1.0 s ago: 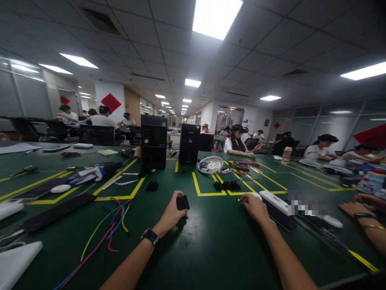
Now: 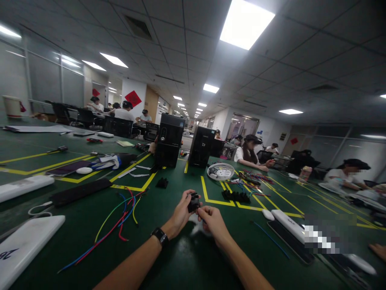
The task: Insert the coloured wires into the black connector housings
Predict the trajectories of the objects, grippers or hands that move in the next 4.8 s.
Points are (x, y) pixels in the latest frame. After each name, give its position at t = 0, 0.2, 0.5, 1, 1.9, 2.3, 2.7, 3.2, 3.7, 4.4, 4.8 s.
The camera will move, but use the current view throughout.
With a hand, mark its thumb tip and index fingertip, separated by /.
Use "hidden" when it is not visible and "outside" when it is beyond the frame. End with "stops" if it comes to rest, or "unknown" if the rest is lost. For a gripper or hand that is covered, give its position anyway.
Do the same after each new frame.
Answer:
black connector housing: (194, 203) (194, 204) (195, 202) (192, 209) (195, 210) (190, 206) (186, 206) (185, 209) (179, 199) (189, 207) (177, 188)
short blue wire: (198, 209) (199, 209) (198, 211) (195, 219) (197, 224) (198, 218) (197, 215) (191, 222) (197, 221) (188, 198) (180, 186)
left hand: (191, 194)/(193, 193) (191, 194)/(194, 193) (191, 193)/(192, 186) (193, 198)/(199, 200) (197, 206)/(201, 206) (190, 197)/(194, 197) (183, 197)/(181, 192) (184, 198)/(180, 193) (176, 191)/(174, 185) (184, 194)/(182, 193) (211, 227)/(216, 216)
right hand: (198, 207)/(199, 215) (199, 207)/(201, 217) (198, 207)/(197, 217) (196, 214)/(195, 226) (194, 219)/(198, 230) (195, 216)/(192, 226) (196, 214)/(192, 226) (188, 225)/(184, 234) (193, 222)/(190, 235) (187, 217)/(188, 203) (177, 193)/(180, 189)

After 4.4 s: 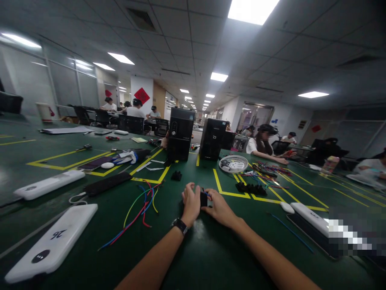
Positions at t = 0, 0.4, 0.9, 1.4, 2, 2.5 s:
black connector housing: (204, 199) (190, 181) (186, 177) stops
short blue wire: (204, 190) (196, 180) (188, 171) (188, 171) hidden hidden
left hand: (199, 187)/(197, 185) (228, 218)/(233, 208) (226, 213)/(231, 202) (227, 216)/(232, 204) (228, 219)/(232, 205) (228, 220)/(232, 205)
right hand: (203, 208)/(203, 195) (191, 185)/(193, 182) (187, 181)/(189, 180) stops

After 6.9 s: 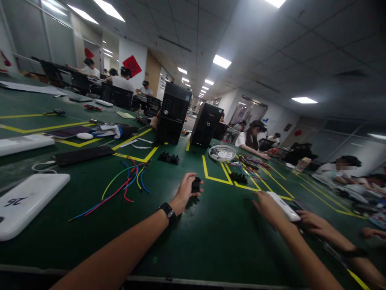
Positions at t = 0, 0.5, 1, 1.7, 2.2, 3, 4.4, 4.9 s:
black connector housing: (195, 185) (189, 179) (188, 178) (192, 178) (193, 180) (194, 181) (181, 176) (183, 173)
long blue wire: (256, 203) (213, 176) (199, 179) (203, 182) (207, 187) (210, 190) (204, 187) (204, 186)
left hand: (194, 177)/(196, 175) (188, 170)/(191, 169) (187, 169)/(191, 167) (190, 171)/(197, 169) (195, 172)/(199, 171) (197, 172)/(200, 173) (181, 172)/(183, 163) (183, 167)/(183, 157)
right hand: (254, 199)/(251, 192) (213, 180)/(209, 183) (195, 181)/(192, 189) (195, 182)/(193, 190) (195, 185)/(193, 196) (196, 186)/(193, 197) (191, 191)/(186, 197) (194, 189)/(188, 197)

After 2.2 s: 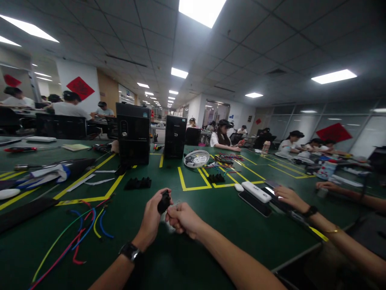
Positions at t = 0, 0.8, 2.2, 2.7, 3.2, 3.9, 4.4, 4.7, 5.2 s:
black connector housing: (163, 202) (166, 203) (151, 202) (153, 199) (152, 202) (152, 198) (155, 199) (151, 200) (165, 210)
long blue wire: (168, 211) (173, 212) (167, 212) (165, 211) (164, 213) (165, 213) (167, 211) (158, 214) (166, 195)
left hand: (163, 193)/(169, 190) (165, 193)/(171, 192) (149, 198)/(151, 187) (150, 192)/(149, 181) (151, 194)/(148, 183) (150, 193)/(142, 179) (152, 191)/(145, 179) (147, 191)/(142, 180) (161, 192)/(164, 194)
right hand: (167, 207)/(168, 219) (169, 208)/(168, 221) (164, 216)/(159, 224) (165, 213)/(162, 223) (163, 217)/(161, 228) (164, 215)/(160, 229) (166, 211)/(161, 226) (162, 214)/(161, 229) (164, 219)/(166, 202)

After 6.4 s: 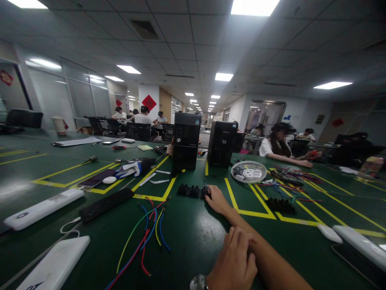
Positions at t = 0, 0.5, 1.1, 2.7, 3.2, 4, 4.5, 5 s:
black connector housing: (274, 205) (274, 205) (274, 205) (274, 205) (274, 205) (274, 205) (274, 205) (258, 203)
bunch of coloured wires: (142, 243) (142, 243) (142, 243) (127, 253) (198, 259) (363, 283) outside outside
yellow-green wire: (128, 238) (128, 238) (128, 238) (110, 251) (195, 279) outside (326, 227) (269, 203)
left hand: (252, 259)/(258, 246) (253, 264)/(263, 248) (265, 274)/(268, 252) unknown
right hand: (208, 195)/(207, 193) (206, 195)/(206, 191) (206, 195)/(205, 189) (133, 233)/(138, 210) (212, 248)/(197, 236) (326, 252)/(321, 246) (335, 234)/(321, 229) (268, 203)/(275, 205)

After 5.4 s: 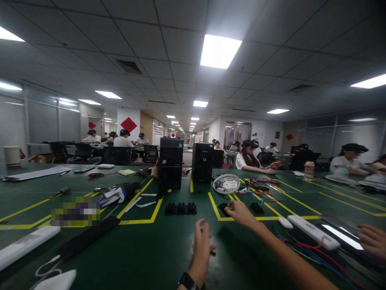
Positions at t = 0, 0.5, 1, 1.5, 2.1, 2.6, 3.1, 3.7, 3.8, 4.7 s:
black connector housing: (224, 209) (198, 234) (193, 228) (196, 229) (200, 231) stops
yellow-green wire: (231, 211) (214, 219) (210, 237) (214, 243) (242, 248) (239, 248) (240, 248) stops
left hand: (207, 223)/(207, 220) (193, 218)/(196, 218) (190, 216)/(192, 212) (192, 217)/(194, 213) (198, 220)/(202, 216) (196, 222)/(200, 217) (201, 222)/(205, 217) (203, 220)/(208, 220) (202, 220)/(208, 220) (197, 219)/(203, 218)
right hand: (227, 209)/(229, 210) (218, 226)/(213, 227) (211, 239)/(215, 252) (211, 244)/(210, 254) (209, 237)/(212, 262) (209, 236)/(212, 261) (207, 236)/(212, 262) (209, 237)/(216, 264) (209, 237)/(214, 265) (209, 237)/(210, 261)

